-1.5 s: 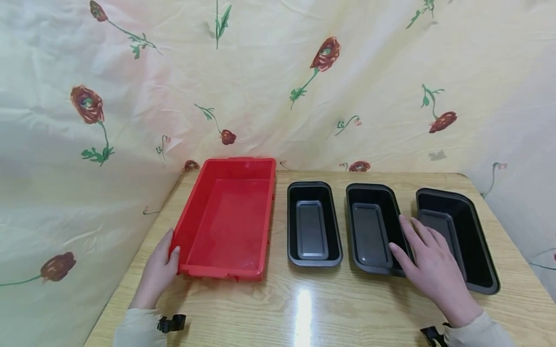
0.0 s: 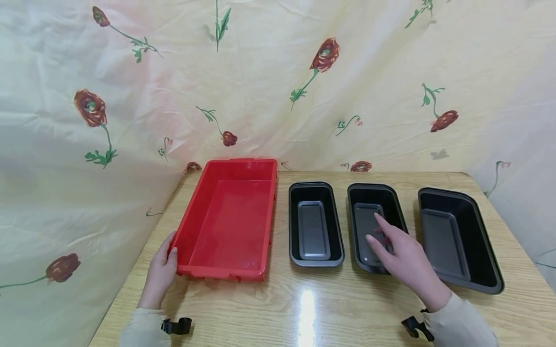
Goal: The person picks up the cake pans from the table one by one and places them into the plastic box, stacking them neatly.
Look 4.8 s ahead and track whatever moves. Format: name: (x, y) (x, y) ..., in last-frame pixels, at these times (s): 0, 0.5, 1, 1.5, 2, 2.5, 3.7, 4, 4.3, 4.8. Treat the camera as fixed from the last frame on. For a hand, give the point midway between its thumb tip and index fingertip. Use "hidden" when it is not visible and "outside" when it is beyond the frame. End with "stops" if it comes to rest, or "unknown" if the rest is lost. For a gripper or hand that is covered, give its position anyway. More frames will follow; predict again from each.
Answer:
right hand: (380, 226) (373, 227) (368, 228) (363, 230) (360, 232) (356, 235) (349, 241) stops

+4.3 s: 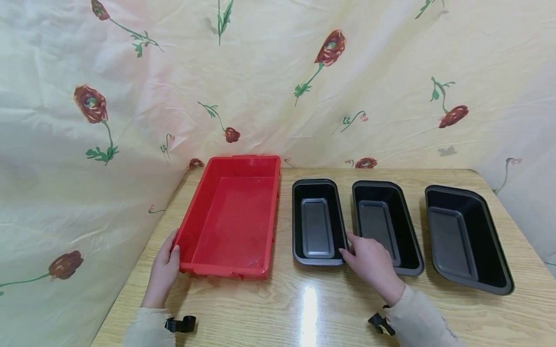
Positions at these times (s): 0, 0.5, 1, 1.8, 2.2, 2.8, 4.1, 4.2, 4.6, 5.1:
small black loaf pan: (319, 222) (319, 222) (318, 222) (316, 222) (316, 221) (316, 221) (317, 212) (317, 211) (314, 209) (311, 207)
right hand: (354, 244) (353, 244) (354, 242) (353, 238) (351, 236) (352, 235) (356, 228) (356, 228) (353, 226) (350, 223)

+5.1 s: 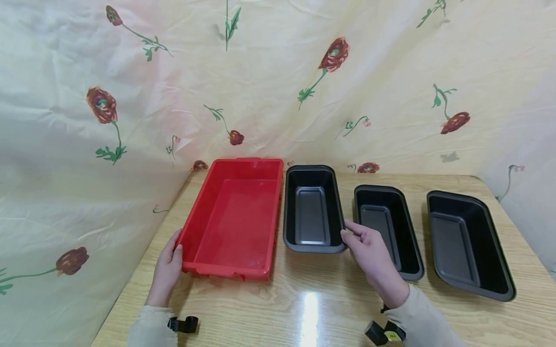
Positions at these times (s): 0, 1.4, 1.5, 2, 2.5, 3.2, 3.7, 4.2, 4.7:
small black loaf pan: (313, 209) (303, 204) (303, 204) (294, 204) (288, 204) (277, 204) (269, 204) (260, 206) (253, 205)
right hand: (351, 226) (340, 219) (340, 219) (331, 219) (323, 218) (314, 218) (304, 218) (294, 219) (286, 218)

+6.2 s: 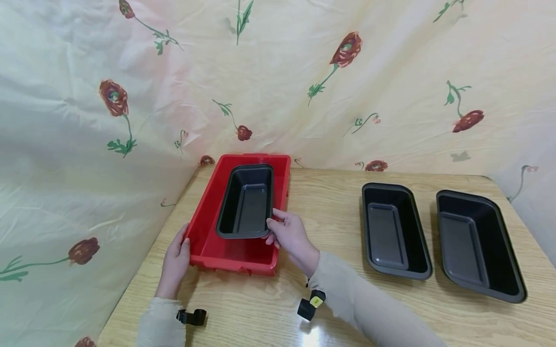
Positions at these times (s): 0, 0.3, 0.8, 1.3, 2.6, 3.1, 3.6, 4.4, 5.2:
right hand: (276, 214) (274, 215) (272, 216) (271, 217) (267, 220) (267, 224) (267, 225) (263, 227) (271, 235)

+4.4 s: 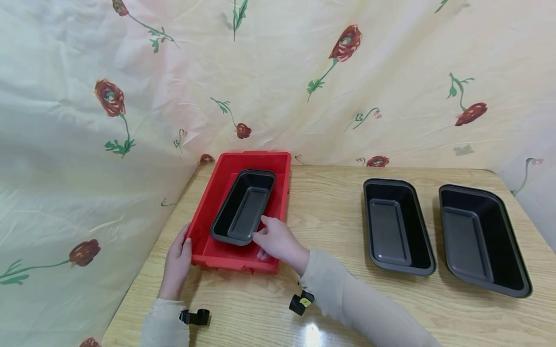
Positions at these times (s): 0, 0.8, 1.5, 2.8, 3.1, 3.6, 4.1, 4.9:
right hand: (264, 226) (272, 234) (295, 234) (361, 237) (372, 239) (397, 236) (423, 239) (452, 248)

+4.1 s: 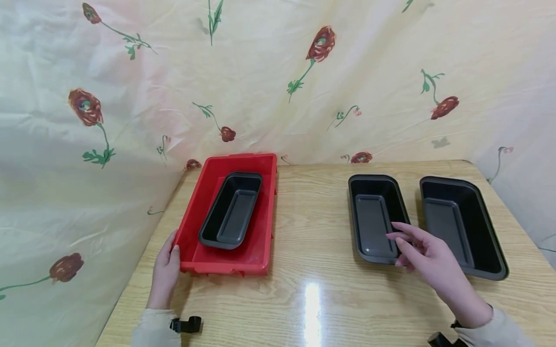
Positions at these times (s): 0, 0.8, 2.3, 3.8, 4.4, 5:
right hand: (403, 231) (431, 238) (426, 250) (427, 249) (427, 246) (425, 243)

